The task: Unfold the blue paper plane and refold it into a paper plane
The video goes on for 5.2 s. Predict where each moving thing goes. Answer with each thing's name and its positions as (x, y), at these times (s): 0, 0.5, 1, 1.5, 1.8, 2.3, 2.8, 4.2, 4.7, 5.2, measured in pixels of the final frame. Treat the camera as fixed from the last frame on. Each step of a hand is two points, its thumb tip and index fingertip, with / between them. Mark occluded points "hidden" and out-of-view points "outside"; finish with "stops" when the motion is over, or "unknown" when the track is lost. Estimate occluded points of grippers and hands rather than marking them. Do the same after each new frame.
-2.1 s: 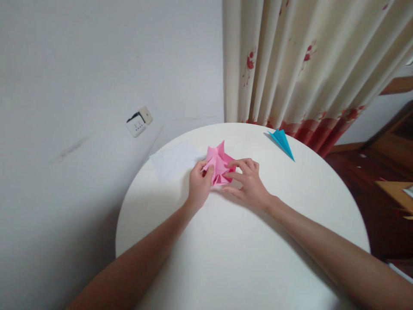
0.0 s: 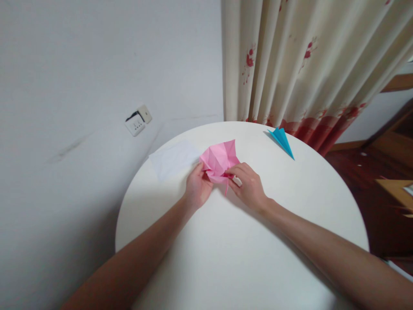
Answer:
pink paper sheet: (219, 162) (223, 167) (223, 170) (221, 164) (226, 165) (231, 159) (232, 184) (231, 185) (180, 153) (170, 156)
left hand: (207, 160)/(212, 159) (209, 164)/(207, 167) (201, 163)/(199, 165) (189, 160)/(185, 151) (227, 181)/(228, 168) (214, 168)/(217, 170) (208, 171)/(206, 164) (212, 184)/(210, 167) (162, 160)/(158, 153) (157, 169)/(156, 161)
right hand: (228, 178)/(225, 177) (240, 169)/(239, 171) (262, 154)/(255, 154) (257, 157)/(249, 158) (256, 164)/(248, 164) (263, 150)/(264, 150) (257, 156)/(255, 152) (257, 161)/(256, 157) (268, 155)/(267, 150) (274, 157)/(273, 155)

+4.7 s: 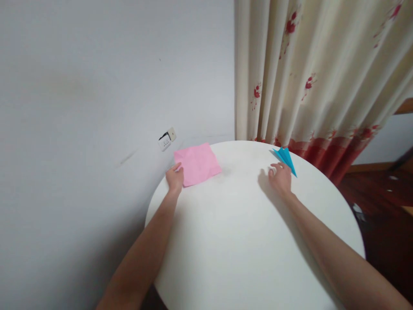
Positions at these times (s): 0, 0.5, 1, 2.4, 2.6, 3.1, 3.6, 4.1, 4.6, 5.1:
pink paper sheet: (197, 164) (189, 167) (197, 167) stops
blue paper (plane/sheet): (285, 158) (279, 157) (232, 183) (244, 201) (243, 201) (238, 201) (230, 191) (235, 191) (237, 194) (239, 197)
left hand: (183, 169)/(181, 164) (178, 177)/(179, 170) (235, 184)/(234, 170) (239, 202)/(239, 179) (239, 203)/(239, 179) (232, 183)/(236, 190) (225, 179)/(228, 172) (226, 179)/(228, 179) (223, 179)/(223, 181) (216, 174)/(213, 172)
right hand: (271, 169)/(271, 166) (277, 172)/(278, 171) (244, 177)/(243, 170) (243, 177)/(246, 181) (244, 177)/(246, 182) (243, 178)/(246, 176) (238, 194)/(235, 178) (247, 180)/(243, 177) (250, 176)/(251, 179) (255, 170)/(257, 174)

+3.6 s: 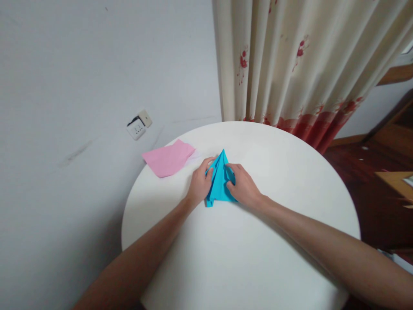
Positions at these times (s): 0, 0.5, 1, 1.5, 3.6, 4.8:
blue paper (plane/sheet): (220, 181) (226, 180) (228, 183) (231, 186) (170, 158) (171, 156)
left hand: (213, 168)/(216, 159) (215, 167)/(216, 167) (211, 168)/(211, 169) (202, 162)/(199, 160) (156, 151)/(148, 142) (214, 171)/(212, 160)
right hand: (229, 182)/(224, 165) (239, 166)/(233, 163) (242, 161)/(242, 164) (247, 154)/(249, 158) (240, 165)/(237, 166) (239, 168)/(233, 167)

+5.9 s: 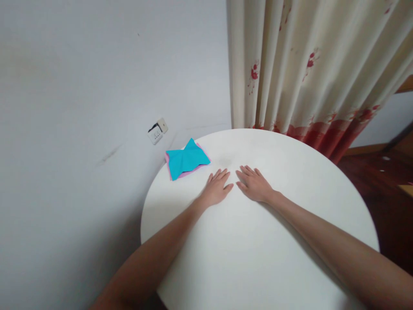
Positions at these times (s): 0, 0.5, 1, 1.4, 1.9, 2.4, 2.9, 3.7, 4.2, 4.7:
pink paper sheet: (188, 171) (188, 171) (188, 171) (188, 171) (188, 171) (188, 171) (188, 171) (188, 171) (188, 171) (183, 158)
blue paper (plane/sheet): (187, 160) (186, 158) (184, 157) (211, 162) (241, 183) (236, 197) (239, 196) (242, 192) stops
left hand: (232, 185)/(231, 173) (199, 166)/(196, 156) (191, 166)/(191, 163) (217, 172)/(219, 166) (240, 184)/(243, 178) (229, 183)/(233, 172) (239, 185)/(238, 171) (228, 173)/(223, 164) (230, 174)/(230, 165) (198, 163)/(190, 153)
right hand: (238, 183)/(236, 172) (239, 183)/(236, 173) (240, 183)/(237, 175) (258, 161)/(255, 155) (244, 177)/(234, 168) (233, 188)/(229, 177) (238, 180)/(236, 169) (245, 175)/(245, 164) stops

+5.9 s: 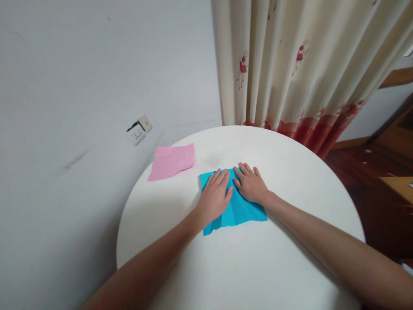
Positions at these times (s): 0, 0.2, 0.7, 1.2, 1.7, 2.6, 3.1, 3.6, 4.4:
left hand: (230, 185)/(229, 172) (233, 191)/(230, 176) (230, 188)/(231, 175) (229, 187)/(231, 174) (228, 183)/(225, 169) (227, 185)/(228, 172) (231, 192)/(228, 174) (231, 190)/(225, 171) (206, 168)/(212, 162)
right hand: (235, 179)/(235, 167) (235, 178)/(235, 166) (233, 181)/(236, 168) (230, 183)/(228, 170) (231, 179)/(234, 166) (229, 183)/(228, 171) (243, 174)/(244, 165) (247, 179)/(250, 169) (222, 194)/(218, 187)

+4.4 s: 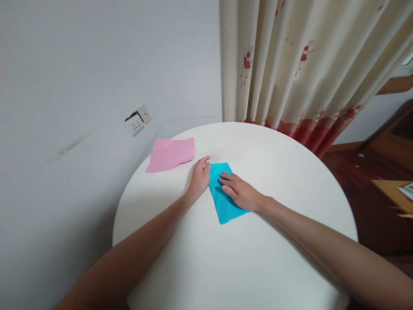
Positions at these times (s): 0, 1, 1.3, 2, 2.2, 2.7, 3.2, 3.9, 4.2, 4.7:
left hand: (207, 162)/(212, 156) (230, 187)/(228, 172) (228, 184)/(227, 170) stops
right hand: (222, 187)/(217, 181) (231, 180)/(226, 168) (231, 179)/(229, 167) (230, 178)/(227, 166) (230, 177)/(228, 165) (230, 178)/(230, 166) (239, 208)/(231, 173) (237, 189)/(231, 172) (236, 178)/(233, 167) (235, 179)/(234, 166)

